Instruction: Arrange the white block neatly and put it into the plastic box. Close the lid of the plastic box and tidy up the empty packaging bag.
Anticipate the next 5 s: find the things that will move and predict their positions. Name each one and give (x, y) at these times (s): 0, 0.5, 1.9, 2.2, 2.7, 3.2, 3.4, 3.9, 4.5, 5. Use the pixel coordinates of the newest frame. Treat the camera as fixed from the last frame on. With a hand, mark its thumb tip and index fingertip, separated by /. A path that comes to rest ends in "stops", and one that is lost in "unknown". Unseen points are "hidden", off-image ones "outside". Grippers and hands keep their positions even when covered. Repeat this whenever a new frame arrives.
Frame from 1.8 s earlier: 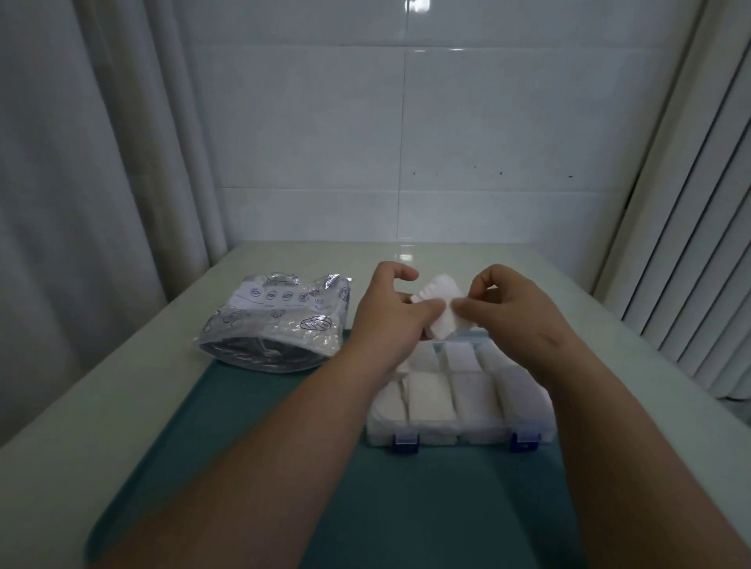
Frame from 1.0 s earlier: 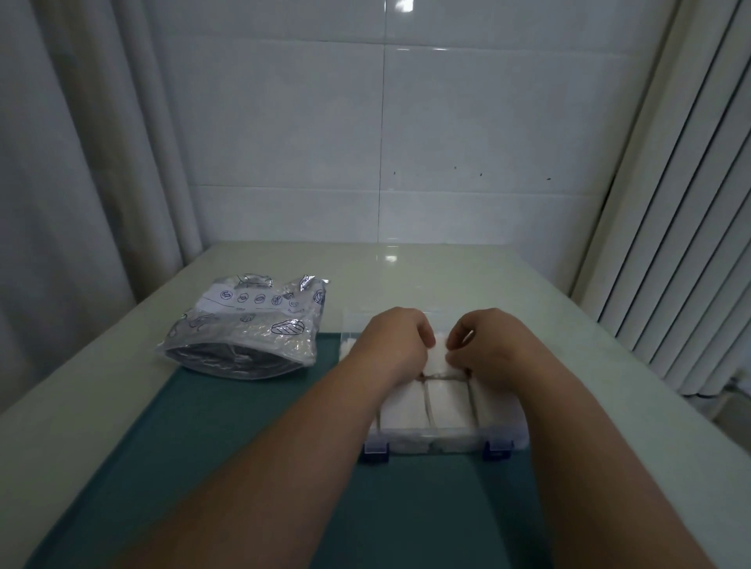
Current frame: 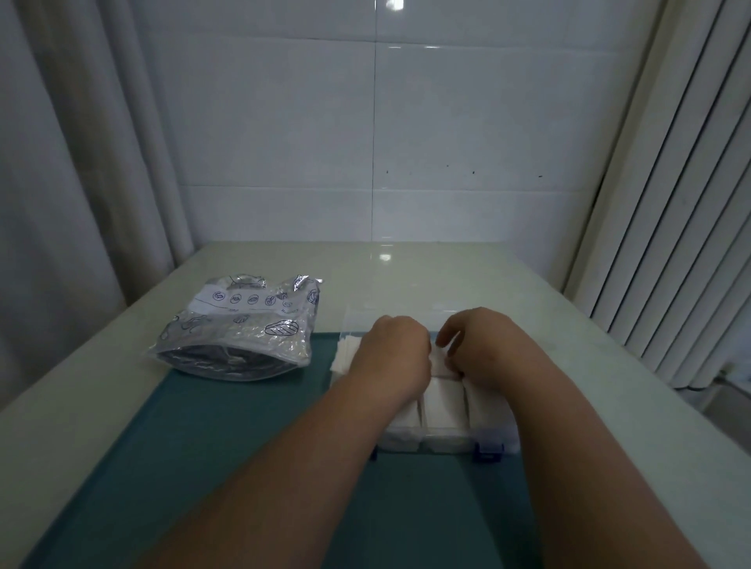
white square cotton pad: (439, 360) (434, 361) (371, 346) stops
clear plastic box with blue latches: (429, 400) (429, 400) (424, 396) (395, 397) (382, 398) (386, 386) (383, 379) (383, 375) stops
left hand: (423, 351)/(416, 360) (425, 357)/(427, 354) (333, 329)/(349, 322) (309, 333)/(325, 330) (301, 339)/(304, 312) (293, 345)/(304, 340) (296, 320)/(305, 326) (318, 367)/(311, 359) (326, 362)/(330, 339) (323, 379)/(333, 345)
right hand: (452, 362)/(441, 337) (446, 357)/(447, 349) (481, 333)/(488, 337) (464, 347)/(465, 336) (442, 339)/(448, 334) (459, 337)/(455, 339) (455, 309)/(446, 326) (437, 368)/(439, 352) (426, 369)/(434, 334) (445, 397)/(433, 349)

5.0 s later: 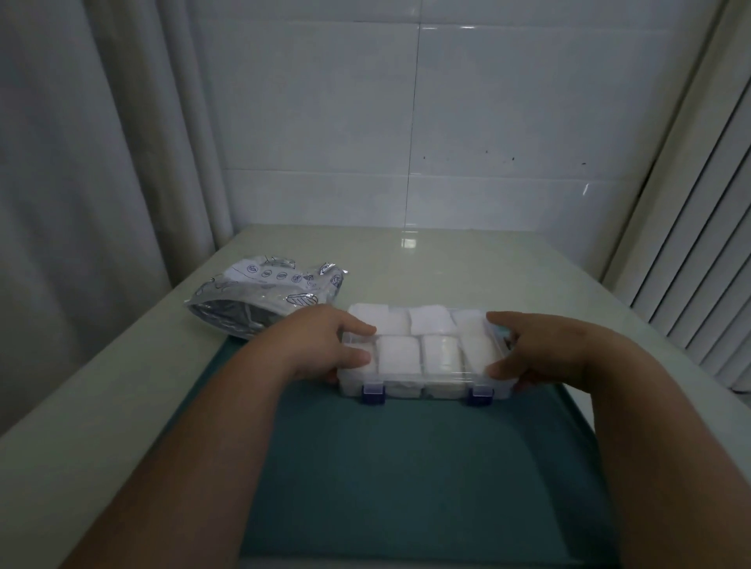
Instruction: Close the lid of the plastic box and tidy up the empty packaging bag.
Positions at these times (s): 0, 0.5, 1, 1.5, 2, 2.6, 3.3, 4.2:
clear plastic box with blue latches: (426, 352) (425, 350) (423, 349) (419, 348) (423, 347) (423, 348) (423, 347) (459, 344)
left hand: (369, 356)/(377, 325) (364, 345)/(383, 342) (393, 380)/(377, 339) (398, 387)/(378, 346) (386, 371)/(364, 359) (386, 376)/(374, 341) (357, 322)/(357, 329) (355, 325)/(354, 321)
right hand: (488, 379)/(475, 333) (468, 366)/(457, 332) (439, 392)/(462, 327) (437, 377)/(458, 330) (463, 399)/(460, 328) (466, 380)/(463, 332) (455, 338)/(459, 332) (495, 322)/(490, 311)

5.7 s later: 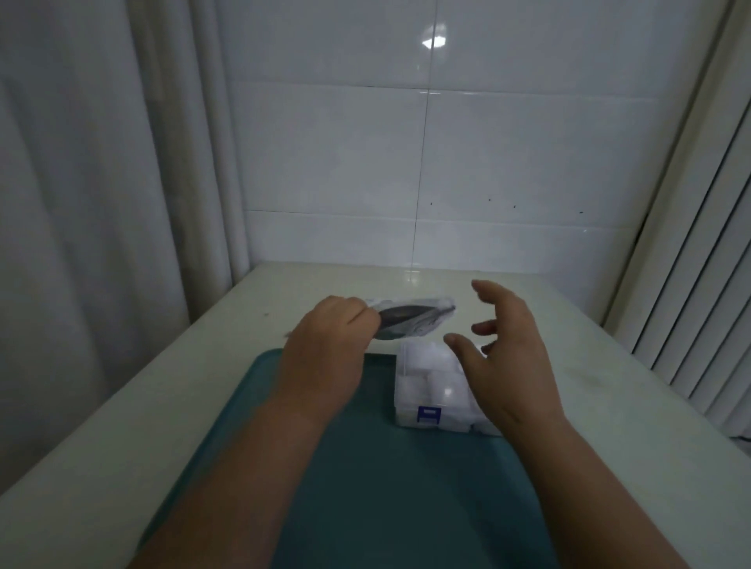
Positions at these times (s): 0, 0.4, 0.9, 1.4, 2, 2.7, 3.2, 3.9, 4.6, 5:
silver foil zip bag: (384, 318) (385, 334) (336, 344) (413, 340) (405, 335) (426, 320) (422, 326) (413, 330) (416, 318) (417, 331)
left hand: (345, 333)/(361, 334) (337, 347)/(363, 340) (447, 355)/(438, 339) (416, 339)/(413, 342) (391, 331)/(390, 336) (319, 293)/(322, 290) (356, 312)/(344, 294) (354, 336)/(357, 341) (369, 355)/(363, 293) (345, 365)/(363, 301)
right hand: (447, 333)/(466, 282) (435, 340)/(439, 323) (438, 353)/(437, 351) (425, 355)/(431, 351) (458, 326)/(457, 330) (534, 304)/(536, 304) (533, 303)/(527, 301) (483, 318)/(481, 345) (489, 324)/(483, 309) (479, 330)/(472, 311)

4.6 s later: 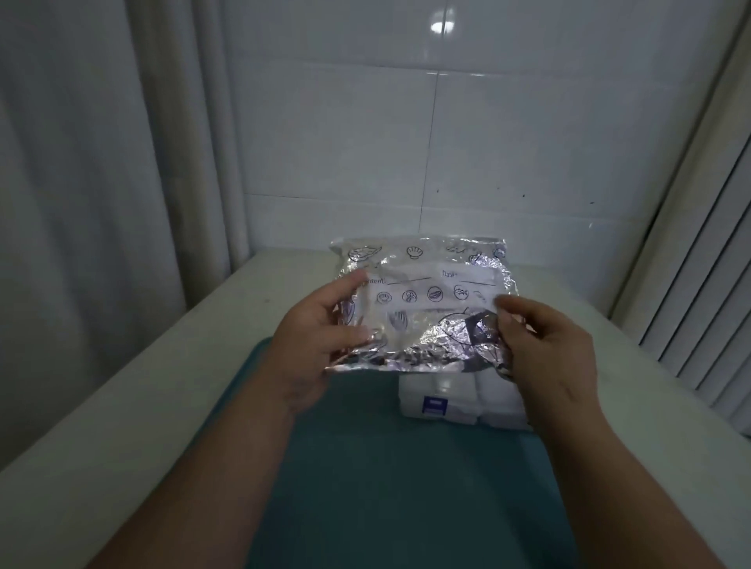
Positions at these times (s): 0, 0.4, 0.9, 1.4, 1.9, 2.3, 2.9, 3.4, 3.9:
silver foil zip bag: (425, 305) (425, 319) (412, 355) (412, 360) (415, 353) (406, 348) (391, 326) (312, 329) (318, 352)
left hand: (375, 343)/(368, 279) (349, 353)/(369, 287) (340, 360)/(375, 294) (361, 329)/(368, 302) (357, 343)/(360, 287) (355, 341)/(361, 295) (342, 345)/(336, 297) (244, 331)/(261, 314) (287, 335)/(288, 311)
right hand: (500, 314)/(494, 298) (489, 319)/(482, 300) (473, 354)/(470, 304) (463, 350)/(463, 303) (478, 361)/(482, 290) (469, 324)/(472, 295) (464, 351)/(470, 333) (366, 334)/(362, 325) (340, 352)/(345, 338)

